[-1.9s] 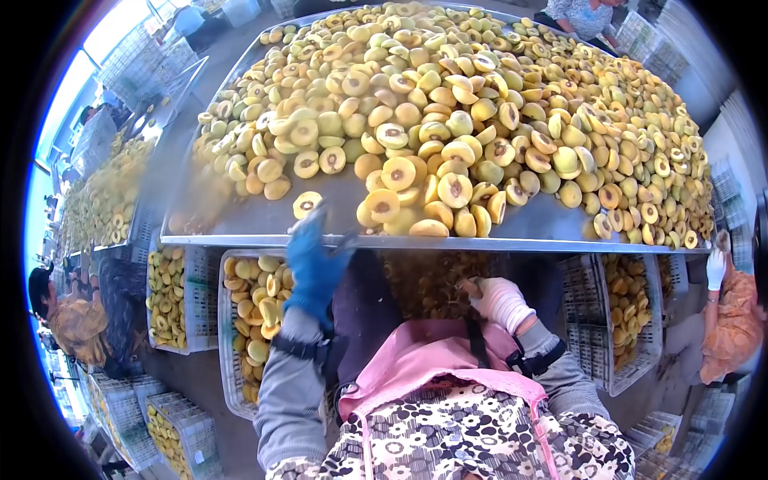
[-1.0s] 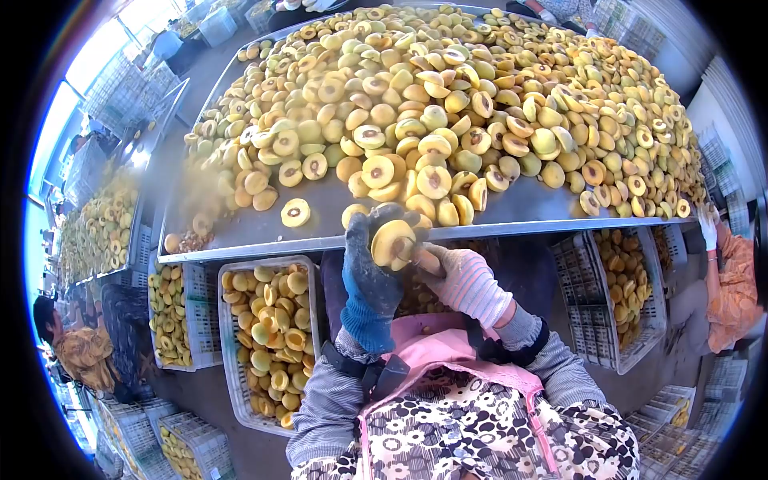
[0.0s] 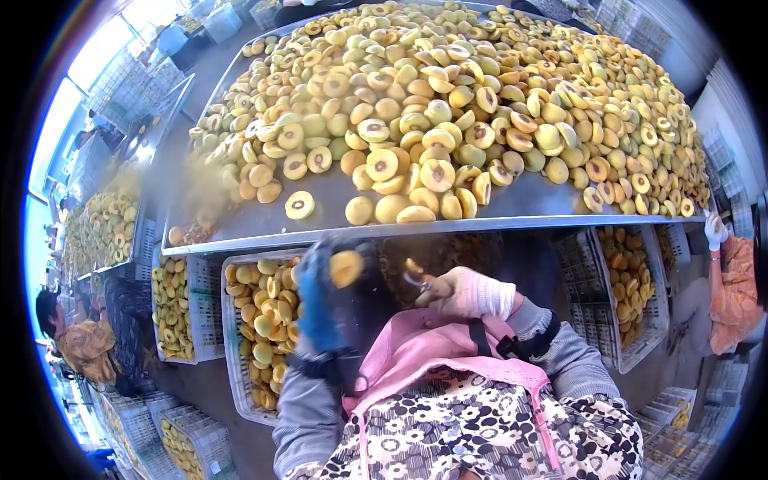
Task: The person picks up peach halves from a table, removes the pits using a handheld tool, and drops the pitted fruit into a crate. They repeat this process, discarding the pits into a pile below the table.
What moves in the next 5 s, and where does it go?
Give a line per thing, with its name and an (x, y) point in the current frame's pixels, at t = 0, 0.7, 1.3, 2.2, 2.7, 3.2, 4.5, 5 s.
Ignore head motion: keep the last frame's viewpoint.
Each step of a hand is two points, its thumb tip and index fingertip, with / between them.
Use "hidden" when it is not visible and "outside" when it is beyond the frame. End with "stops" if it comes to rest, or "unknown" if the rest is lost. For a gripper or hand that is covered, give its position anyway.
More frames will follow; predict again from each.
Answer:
metal pitting tool: (425, 282) (435, 250) (436, 248) (438, 272) (425, 297) (448, 273) (439, 259) (441, 265)
yellow peach half: (359, 211) (342, 197) (414, 236) (430, 257) (406, 269) hidden hidden hidden
yellow peach half: (391, 210) (391, 210) (391, 210) (391, 210) (391, 210) (394, 208) (412, 253) (418, 258)
left hand: (345, 246)/(337, 239) (349, 193)/(346, 177) (431, 233)/(416, 202) (422, 224)/(439, 231) (377, 230)/(401, 246) (394, 222)/(390, 195) (424, 255)/(404, 220) (432, 254)/(414, 221)
right hand: (437, 302)/(431, 300) (439, 263)/(437, 253) (436, 261)/(432, 237) (435, 280)/(434, 280) (431, 315)/(419, 305) (455, 272)/(460, 273) (444, 272)/(437, 245) (439, 266)/(435, 260)

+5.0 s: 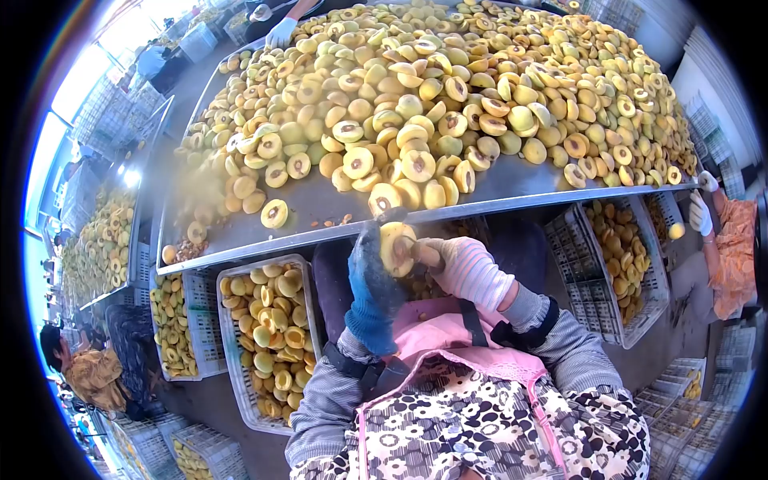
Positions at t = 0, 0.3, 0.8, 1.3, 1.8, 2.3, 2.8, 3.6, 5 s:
metal pitting tool: (422, 253) (424, 247) (439, 217) (425, 250) (420, 264) (429, 285) (432, 272) (422, 247) (410, 278)
yellow peach half: (397, 248) (383, 240) (388, 242) (394, 244) (397, 248) (409, 260) (280, 264) hidden hidden
pale yellow peach half: (275, 214) (275, 214) (275, 214) (275, 214) (275, 214) (275, 214) (275, 214) (281, 208) (386, 264)
left hand: (409, 242)/(388, 212) (361, 218)/(378, 213) (389, 237)/(387, 214) (411, 245)/(385, 211) (403, 233)/(396, 215) (410, 231)/(422, 225) (290, 253)/(288, 241) (287, 202)/(281, 191) (382, 231)/(403, 234)
right hand: (420, 255)/(417, 250) (413, 261)/(407, 243) (416, 241)/(415, 218) (429, 266)/(424, 230) (425, 272)/(417, 256) (421, 306)/(407, 297) (438, 295)/(432, 288) (425, 254)/(423, 242) (403, 304)/(386, 291)

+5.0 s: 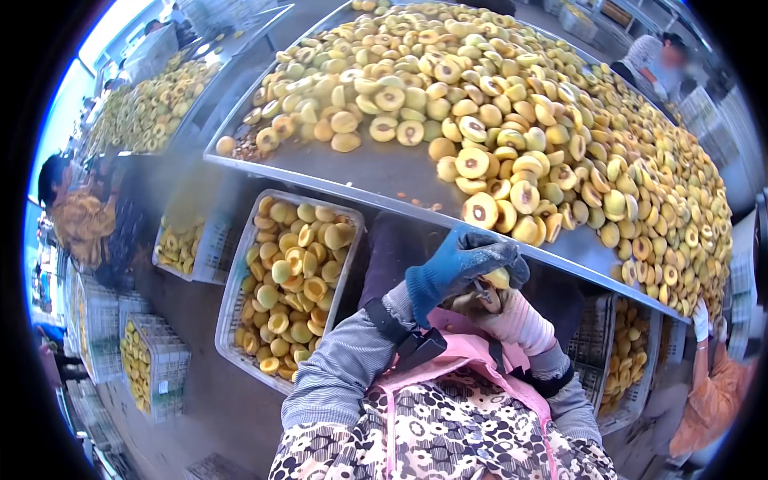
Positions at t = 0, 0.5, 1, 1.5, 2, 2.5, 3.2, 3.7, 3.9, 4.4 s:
metal pitting tool: (487, 295) (490, 287) (481, 294) (489, 246) (497, 265) (496, 291) (491, 289) (491, 288) (493, 289) (507, 259)
orange-yellow peach half: (346, 142) (346, 142) (352, 143) (431, 180) (502, 242) (512, 272) hidden hidden hidden hidden
orange-yellow peach half: (449, 169) (449, 169) (449, 169) (449, 169) (449, 169) (449, 169) (449, 169) (427, 184) (424, 185) (488, 231)
left hand: (509, 247)/(518, 258) (305, 209)/(303, 207) (368, 148)/(350, 132) (447, 188)/(430, 148) (513, 239)/(511, 210) (516, 243)/(526, 250) (368, 158)/(361, 138) (432, 194)/(427, 161) (432, 202)/(423, 170) (503, 251)/(504, 206)
right hand: (469, 316)/(459, 296) (497, 295)/(499, 288) (485, 298)/(487, 293) (484, 263)/(488, 234) (491, 276)/(497, 251) (477, 309)/(465, 302) (481, 306)/(474, 300) (489, 297)/(495, 295) (492, 299)/(495, 290) (502, 276)/(513, 241)

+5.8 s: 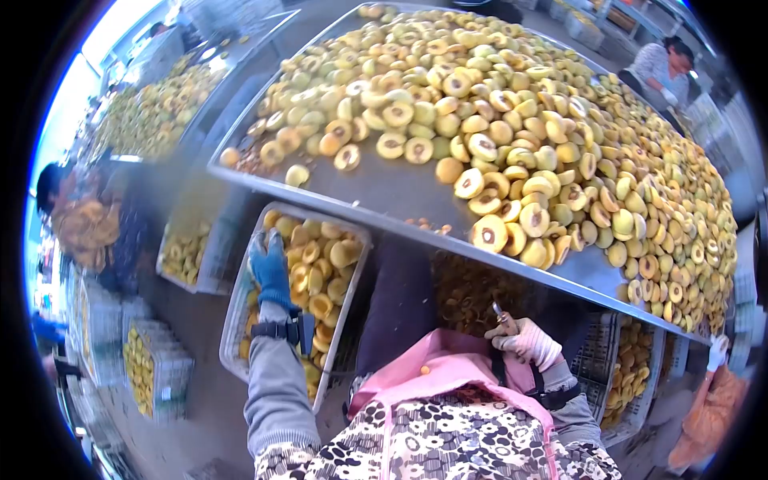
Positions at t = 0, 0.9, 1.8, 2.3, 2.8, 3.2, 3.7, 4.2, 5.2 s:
metal pitting tool: (504, 319) (505, 270) (503, 319) (479, 317) (495, 309) (486, 313) (487, 318) (470, 313) (478, 312)
orange-yellow peach half: (450, 170) (486, 245) (519, 296) (397, 249) hidden hidden hidden hidden hidden
left hand: (283, 230)/(274, 221) (499, 260)/(498, 219) (529, 267)/(538, 271) (398, 233)/(402, 224) (314, 234)/(297, 215) (305, 230)/(285, 211) (343, 283)/(346, 261) (357, 249)/(351, 246) (320, 251)/(293, 230)
right hand: (494, 341)/(487, 335) (500, 286)/(510, 259) (490, 335)/(482, 326) (471, 341)/(461, 334) (480, 326)/(477, 324) (471, 330)/(473, 330) (472, 334)/(471, 333) (459, 330)/(465, 333) (467, 330)/(471, 332)

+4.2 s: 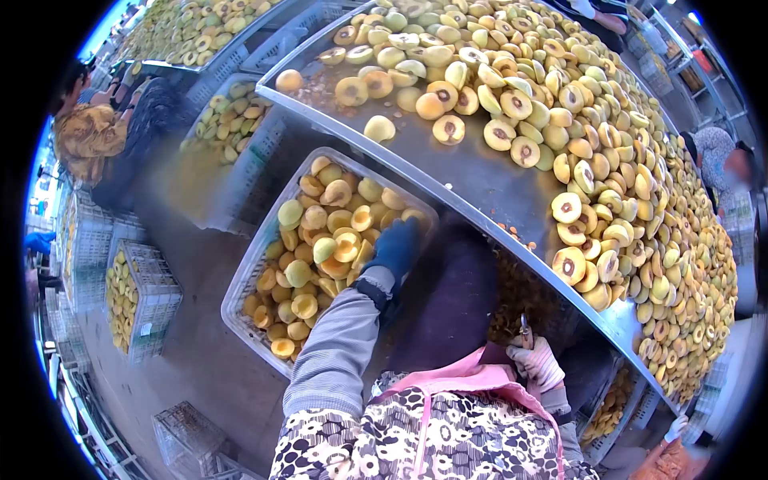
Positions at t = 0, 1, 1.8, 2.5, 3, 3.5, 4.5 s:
metal pitting tool: (526, 335) (530, 334) (524, 338) (585, 339) (565, 341) (569, 337) (535, 339)
small greenish peach half: (379, 128) (379, 128) (447, 163) (602, 332) (589, 333) (586, 332) hidden
left hand: (420, 231)/(412, 225) (380, 223)/(352, 189) (459, 167)/(445, 143) (614, 320)/(620, 303) (605, 326)/(605, 312) (602, 327)/(607, 310) (537, 270)/(538, 247)
right hand: (510, 348)/(516, 353) (516, 349)/(518, 352) (520, 347)/(523, 340) (576, 350)/(588, 327) (563, 344)/(560, 340) (568, 339)/(562, 336) (537, 354)/(539, 350)

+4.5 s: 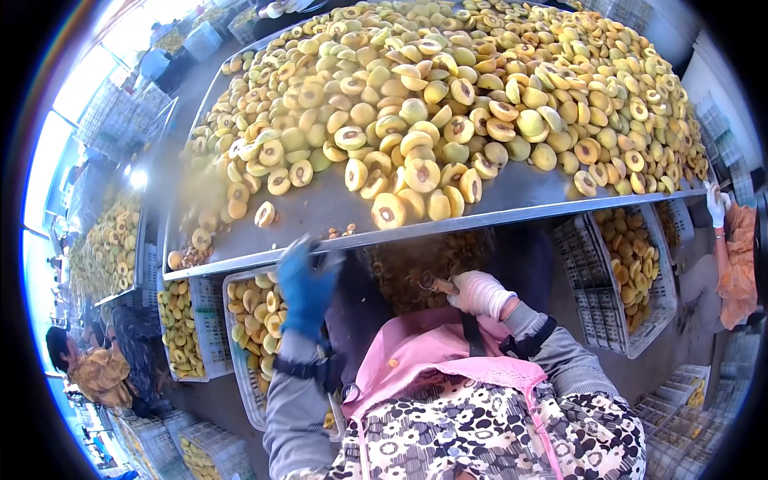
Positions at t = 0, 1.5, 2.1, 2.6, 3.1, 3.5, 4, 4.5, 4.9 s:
metal pitting tool: (437, 284) (436, 269) (435, 268) (441, 300) (441, 289) (437, 287) (421, 266) (424, 253) (430, 263)
large yellow peach half: (389, 211) (417, 264) (418, 263) (427, 283) (290, 317) hidden hidden hidden hidden
yellow peach half: (355, 175) (355, 175) (355, 175) (355, 175) (355, 175) (346, 187) (333, 205) (388, 245) (401, 259)
left hand: (335, 250)/(317, 237) (431, 257)/(408, 229) (427, 258)/(409, 227) (414, 253)/(431, 244) (289, 306)/(288, 297) (331, 187)/(320, 157) (345, 200)/(331, 177) (400, 243)/(376, 211) (408, 258)/(391, 232)
right hand: (447, 295)/(455, 289) (440, 272)/(429, 263) (440, 272)/(435, 263) (423, 321)/(418, 320) (444, 292)/(459, 291) (440, 286)/(455, 289) (424, 277)/(419, 267) (422, 271)/(417, 239) (427, 270)/(422, 257)

